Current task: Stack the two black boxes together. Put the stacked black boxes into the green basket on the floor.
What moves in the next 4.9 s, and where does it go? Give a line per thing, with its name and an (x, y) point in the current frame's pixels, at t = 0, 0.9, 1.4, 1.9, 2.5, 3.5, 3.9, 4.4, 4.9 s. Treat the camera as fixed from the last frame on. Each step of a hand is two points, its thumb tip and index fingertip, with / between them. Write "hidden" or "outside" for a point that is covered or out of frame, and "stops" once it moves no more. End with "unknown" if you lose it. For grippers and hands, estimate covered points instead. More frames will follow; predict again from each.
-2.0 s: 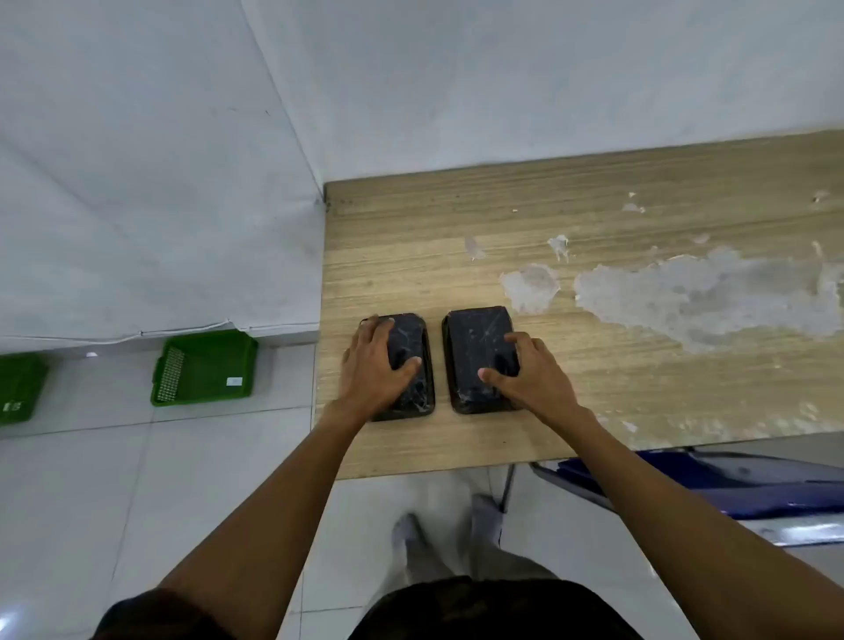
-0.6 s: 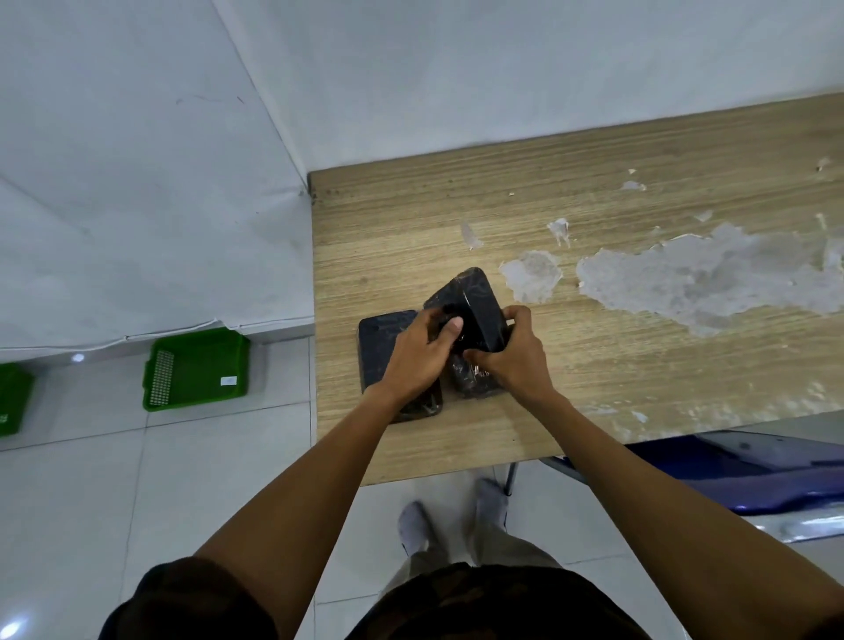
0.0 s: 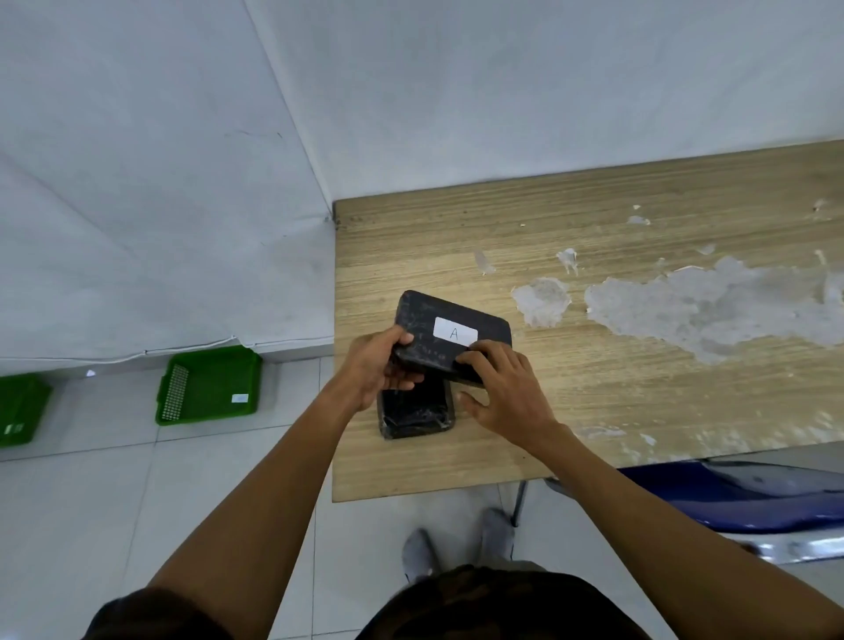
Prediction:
black wrapped box labeled A: (452, 338) (410, 383) (403, 385) (393, 390) (383, 485) outside outside outside outside
left hand: (411, 338)/(415, 345) (368, 392)/(368, 404) (366, 394)/(366, 401) (329, 400)/(334, 411) (290, 526)/(217, 486) outside outside outside outside
right hand: (463, 399)/(464, 362) (428, 424)/(436, 359) (427, 434)/(422, 337) (416, 440)/(417, 344) (427, 538)/(402, 418) outside outside outside outside

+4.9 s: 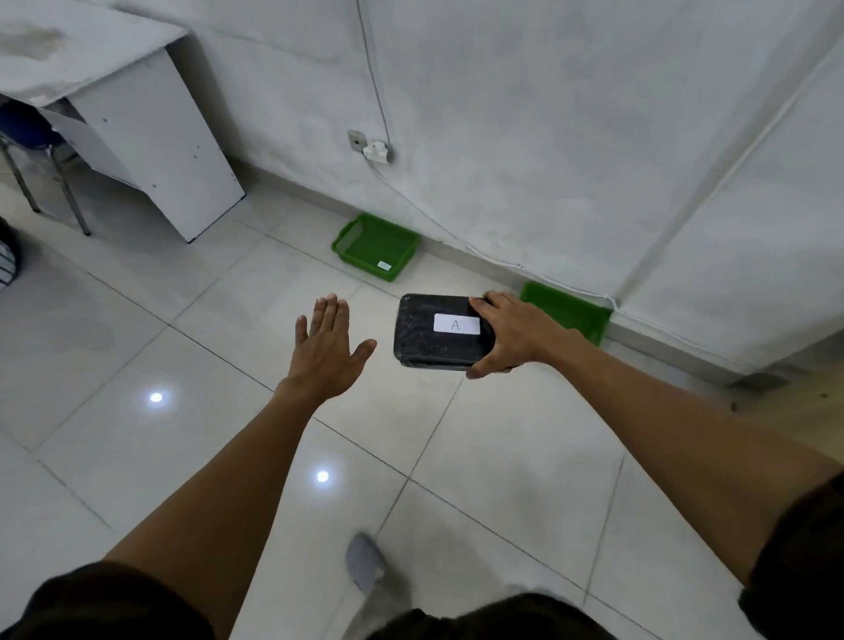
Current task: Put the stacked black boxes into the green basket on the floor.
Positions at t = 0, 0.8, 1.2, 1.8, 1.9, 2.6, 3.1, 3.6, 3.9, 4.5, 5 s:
black wrapped box labeled A: (444, 331) (306, 217) (292, 185) (324, 195) (334, 201) (374, 246) (387, 248) stops
left hand: (371, 338)/(341, 297) (253, 204)/(242, 180) (258, 180)/(257, 163) (294, 194)/(296, 181) (305, 202)/(308, 190) (352, 242)/(352, 224) stops
right hand: (465, 375)/(469, 298) (304, 238)/(333, 204) (282, 202)/(319, 180) (316, 206)/(346, 191) (327, 212)/(354, 197) (371, 258)/(386, 242) (385, 260)/(393, 248) stops

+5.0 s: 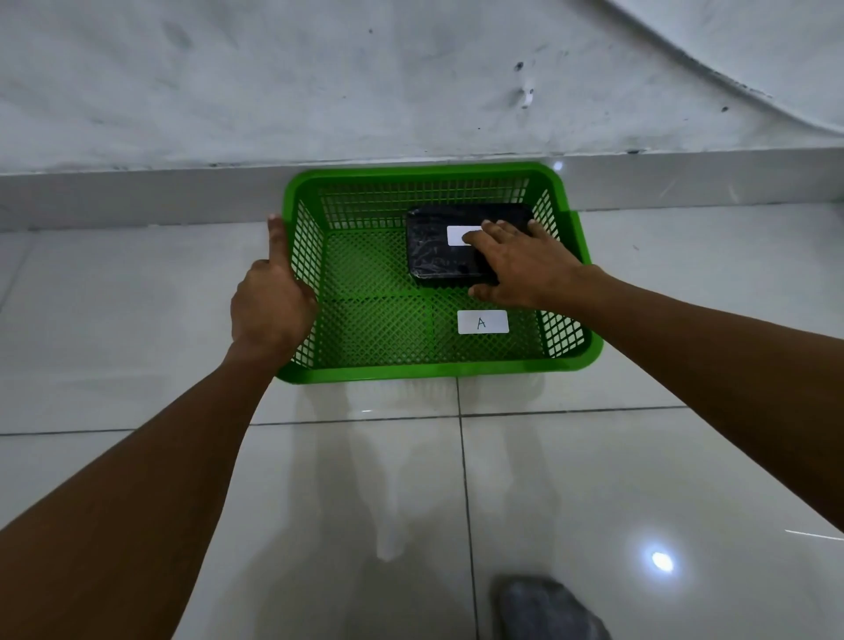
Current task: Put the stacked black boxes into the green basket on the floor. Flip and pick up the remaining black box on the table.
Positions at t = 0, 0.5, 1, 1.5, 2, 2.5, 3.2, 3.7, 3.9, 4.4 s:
left hand: (301, 289)/(267, 215) (333, 271)/(256, 200) unknown

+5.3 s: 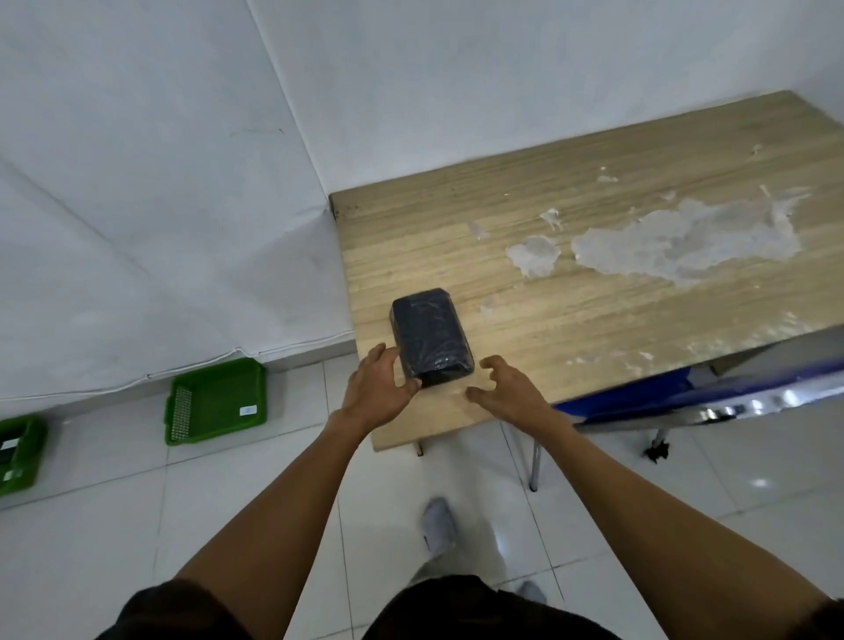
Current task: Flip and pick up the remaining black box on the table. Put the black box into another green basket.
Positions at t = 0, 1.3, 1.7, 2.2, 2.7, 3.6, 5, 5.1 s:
black wrapped box labeled B: (431, 337) (422, 320) (433, 351) (432, 350) (423, 351) (435, 355) (375, 372) (365, 387)
left hand: (419, 378)/(399, 346) (364, 293)/(381, 323) (401, 368)/(389, 370) (408, 375)/(403, 403) (426, 354)/(404, 356) (450, 387)/(401, 329) (355, 432)/(322, 344) (349, 452)/(307, 361)
right hand: (463, 392)/(480, 365) (457, 327)/(446, 303) (473, 364)/(457, 356) (449, 357)/(436, 328) (450, 368)/(441, 338) (470, 373)/(461, 347) (439, 418)/(438, 361) (439, 430)/(437, 370)

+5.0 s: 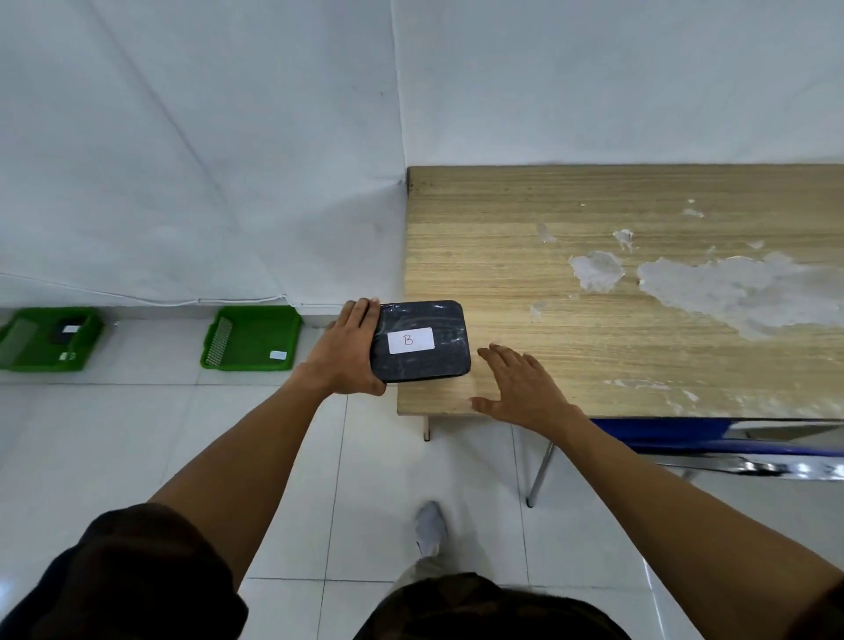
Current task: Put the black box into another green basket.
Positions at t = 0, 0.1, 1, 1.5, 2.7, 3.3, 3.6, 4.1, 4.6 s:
black wrapped box labeled B: (417, 340) (406, 353) (162, 582) (28, 560) (180, 317) (269, 335) (275, 332) stops
left hand: (388, 389)/(377, 300) (379, 404)/(361, 311) outside/(89, 524) outside (160, 342)/(165, 297) (256, 354)/(260, 319) (264, 351)/(268, 318) stops
right hand: (469, 397)/(480, 344) (467, 408)/(478, 352) (288, 593)/(301, 501) (147, 569)/(172, 485) (204, 340)/(227, 319) (283, 342)/(292, 331) stops

